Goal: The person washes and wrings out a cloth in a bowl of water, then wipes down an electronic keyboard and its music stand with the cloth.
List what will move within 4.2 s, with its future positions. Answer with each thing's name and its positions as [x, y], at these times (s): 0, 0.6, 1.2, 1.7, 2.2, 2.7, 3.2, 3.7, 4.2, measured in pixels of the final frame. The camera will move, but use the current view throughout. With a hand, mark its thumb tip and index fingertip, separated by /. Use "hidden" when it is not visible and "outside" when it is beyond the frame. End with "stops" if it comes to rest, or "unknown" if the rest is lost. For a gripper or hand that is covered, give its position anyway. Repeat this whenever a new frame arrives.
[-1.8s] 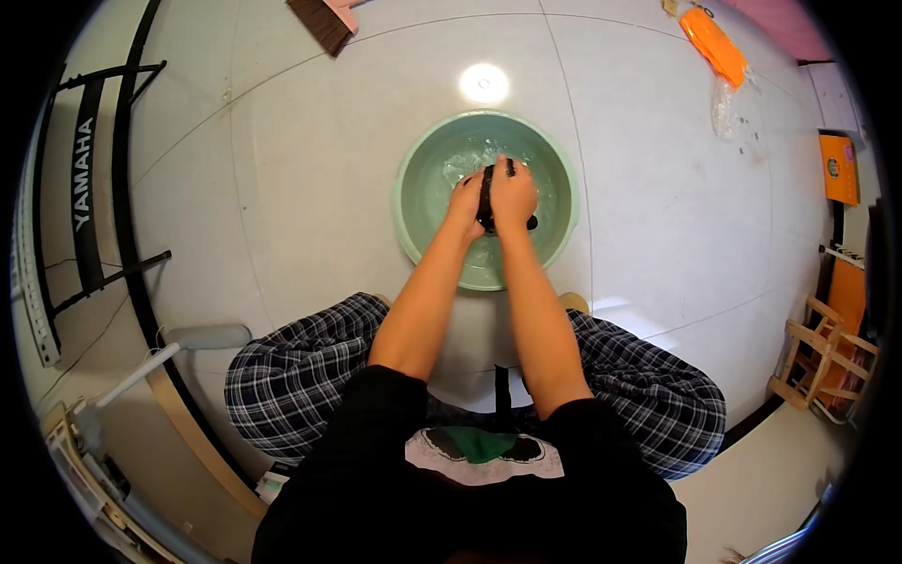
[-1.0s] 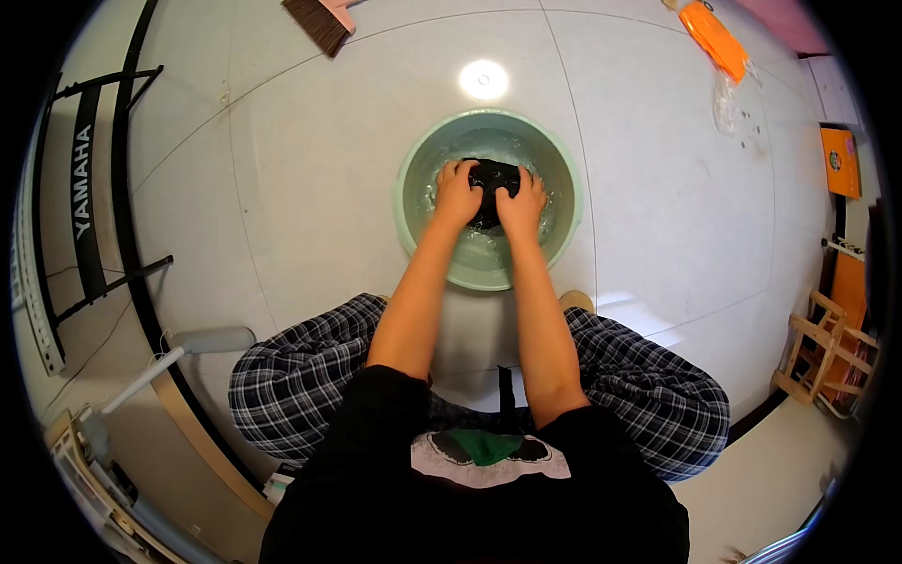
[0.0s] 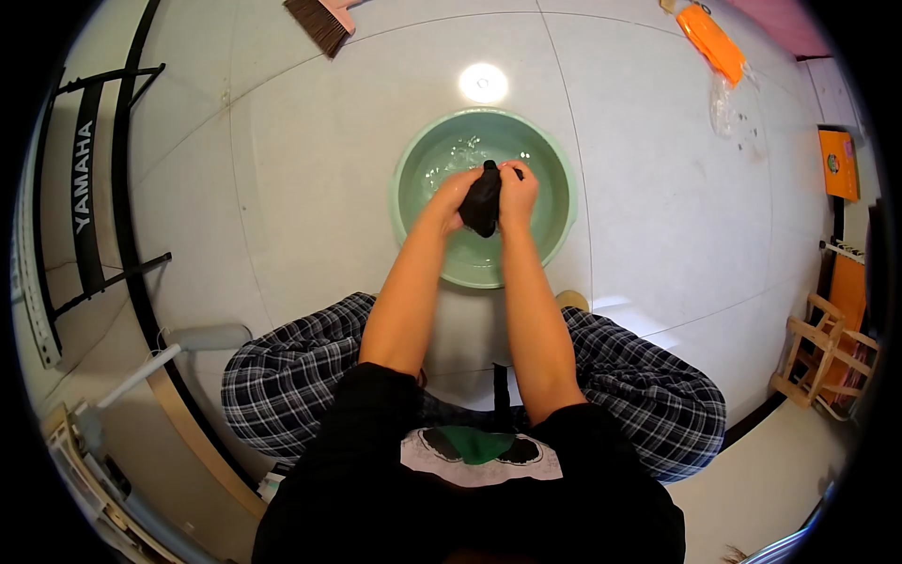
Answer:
black and yellow cloth: [482, 202] [493, 190] [493, 181] [502, 193] [494, 194] [472, 194] [469, 177] [493, 195] [499, 198]
left hand: [479, 164]/[489, 172] [471, 151]/[484, 137] [482, 186]/[485, 152] [491, 208]/[507, 165] [514, 190]/[502, 184] [460, 175]/[461, 171] [457, 158]/[448, 156] [515, 207]/[520, 203] [516, 186]/[517, 179]
right hand: [504, 172]/[499, 166] [489, 156]/[492, 151] [520, 158]/[509, 159] [515, 178]/[500, 179] [502, 179]/[491, 177] [488, 188]/[487, 184] [475, 178]/[493, 166] [504, 158]/[482, 173] [508, 177]/[492, 181]

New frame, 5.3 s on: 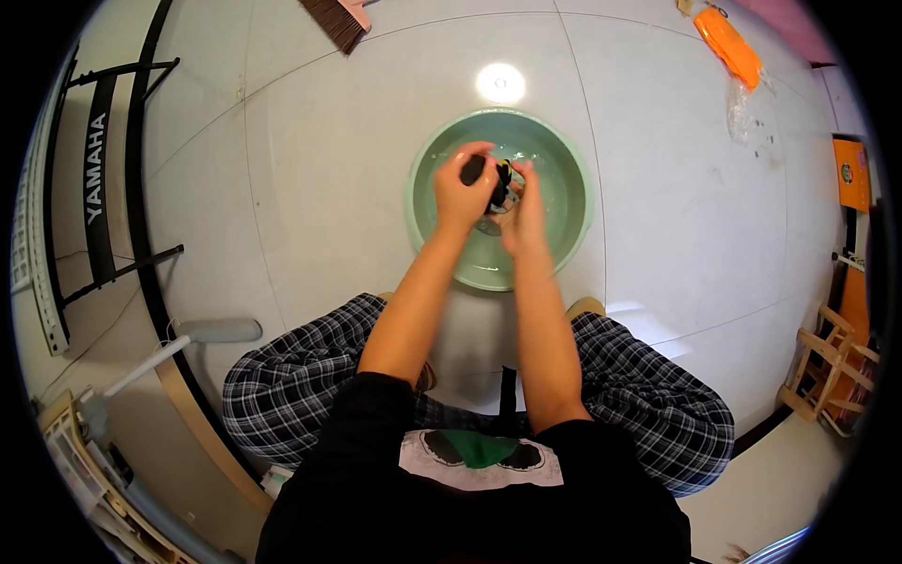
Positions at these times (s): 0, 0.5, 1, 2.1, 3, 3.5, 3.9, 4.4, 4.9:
black and yellow cloth: [495, 185] [506, 190] [496, 195] [457, 190] [467, 193] [465, 193] [509, 203] [808, 444] hidden
left hand: [480, 157]/[478, 152] [538, 200]/[550, 193] [484, 166]/[486, 150] [456, 176]/[462, 167] [462, 179]/[468, 176] [454, 180]/[470, 173] [492, 171]/[480, 172] [714, 557]/[742, 511] unknown
right hand: [527, 167]/[508, 169] [511, 162]/[502, 169] [515, 184]/[509, 184] [470, 175]/[471, 174] [479, 185]/[484, 183] [479, 183]/[482, 180] [544, 195]/[531, 164] [796, 474]/[812, 368] unknown

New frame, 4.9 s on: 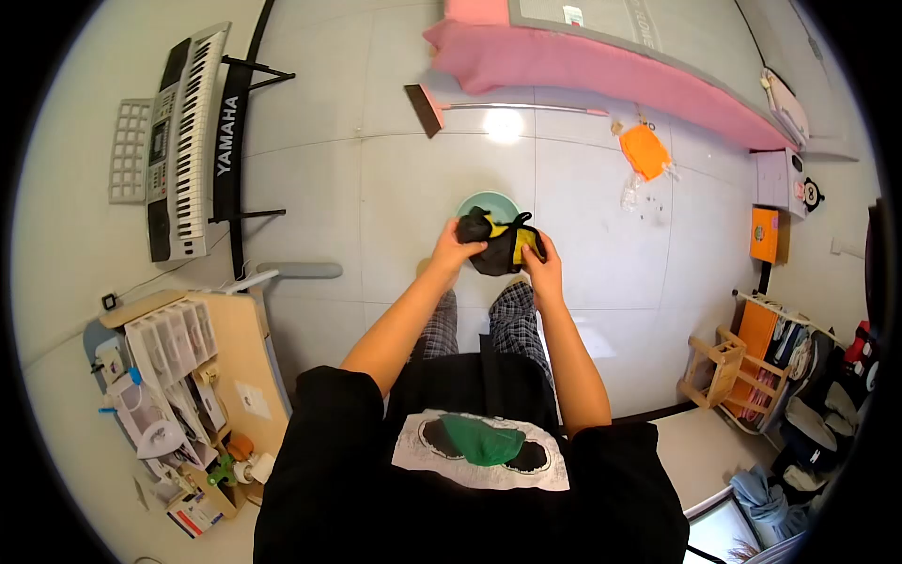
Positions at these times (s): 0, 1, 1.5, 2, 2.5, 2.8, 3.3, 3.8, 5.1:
black and yellow cloth: [499, 244] [265, 290] [197, 252] [167, 224] [127, 247] [134, 248] [119, 241] [126, 239] [113, 220]
left hand: [484, 243]/[473, 219] [238, 290]/[245, 276] [183, 239]/[187, 229] [183, 251]/[185, 245] [124, 251]/[129, 243] [131, 254]/[136, 251] [104, 254]/[106, 252] [126, 263]/[127, 258] [115, 247]/[121, 233]
right hand: [521, 246]/[525, 233] [288, 279]/[277, 262] [202, 239]/[194, 237] [152, 205]/[142, 208] [131, 236]/[121, 242] [130, 222]/[120, 223] [132, 212]/[130, 215] [123, 213]/[120, 213] [100, 190]/[101, 189]

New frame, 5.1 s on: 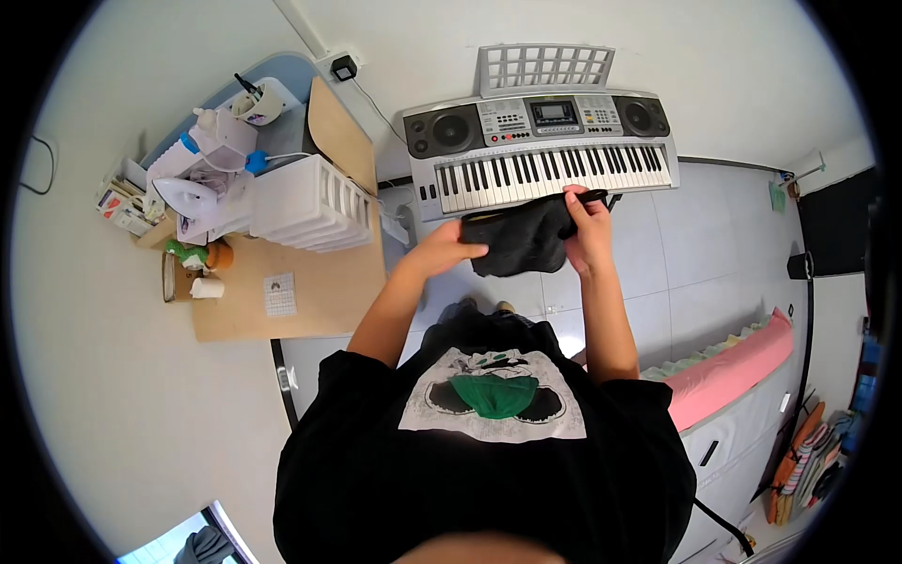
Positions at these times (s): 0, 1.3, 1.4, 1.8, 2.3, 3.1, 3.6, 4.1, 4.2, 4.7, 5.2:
black and yellow cloth: [523, 235] [517, 233] [513, 228] [495, 250] [499, 263] [513, 237] [498, 207] [440, 149] [435, 143] [414, 125] [463, 116]
left hand: [484, 246]/[495, 224] [480, 225]/[483, 212] [471, 225]/[471, 207] [461, 243]/[459, 220] [450, 231]/[463, 228] [507, 233]/[510, 228] [472, 200]/[483, 203] [418, 176]/[403, 163] stops
right hand: [568, 196]/[565, 189] [553, 217]/[548, 202] [538, 246]/[543, 211] [537, 260]/[542, 230] [544, 229]/[551, 226] [503, 261]/[523, 216] [496, 219]/[499, 188] [448, 160]/[436, 140] [440, 147]/[428, 131] [407, 127]/[401, 118] [463, 119]/[456, 102]

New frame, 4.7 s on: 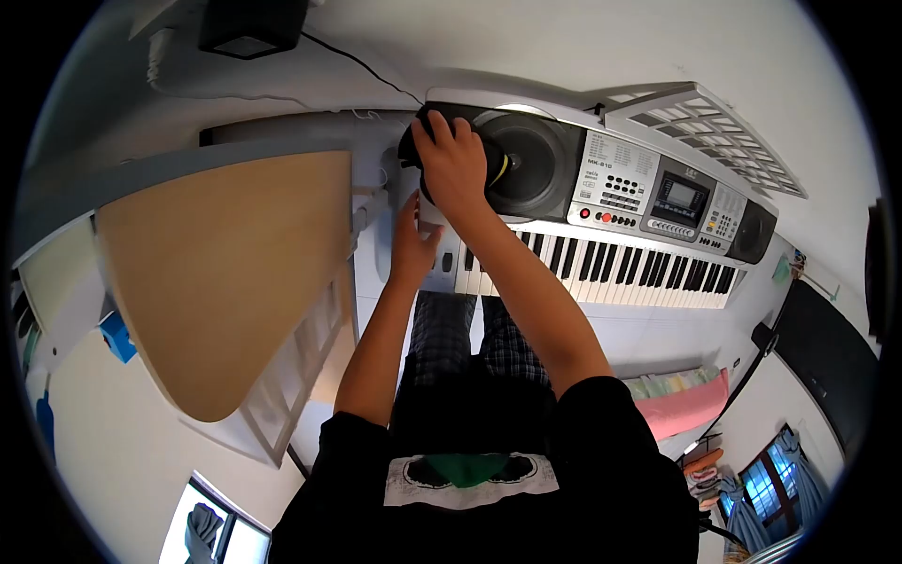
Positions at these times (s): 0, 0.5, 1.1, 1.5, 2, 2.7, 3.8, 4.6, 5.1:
black and yellow cloth: [448, 152] [558, 163] [566, 163] [478, 166] [475, 144] [482, 146] [517, 241] [460, 148] [477, 147]
left hand: [441, 230]/[416, 193] [442, 231]/[418, 193] [441, 231]/[417, 192] [441, 231]/[417, 192] [441, 233]/[417, 192] [424, 222]/[409, 192] [438, 221]/[445, 194] [438, 242]/[414, 201] [441, 241]/[417, 200]
right hand: [431, 150]/[420, 122] [554, 164]/[556, 122] [562, 158]/[567, 124] [462, 167]/[449, 138] [463, 141]/[442, 109] [484, 150]/[453, 120] [548, 192]/[501, 165] [445, 165]/[437, 116] [466, 147]/[447, 118]

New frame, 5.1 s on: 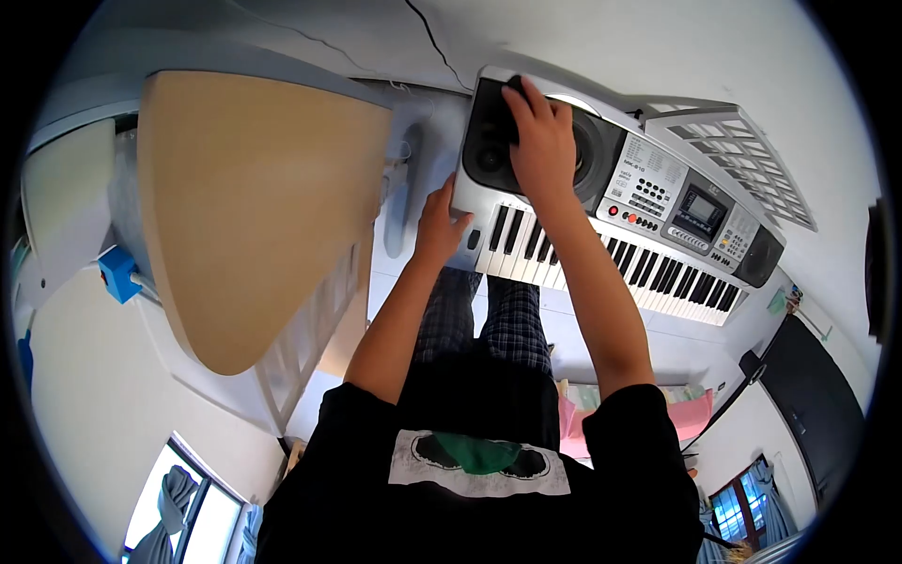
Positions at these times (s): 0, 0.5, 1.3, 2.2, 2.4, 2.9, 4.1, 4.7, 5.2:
black and yellow cloth: [533, 127] [498, 207] [527, 214] [624, 156] [579, 214] [557, 139] [565, 130] [546, 103] [595, 125]
right hand: [521, 126]/[508, 94] [490, 209]/[481, 184] [523, 214]/[523, 180] [615, 154]/[629, 126] [570, 205]/[579, 173] [549, 115]/[554, 97] [555, 108]/[554, 93] [536, 92]/[535, 75] [590, 109]/[595, 101]

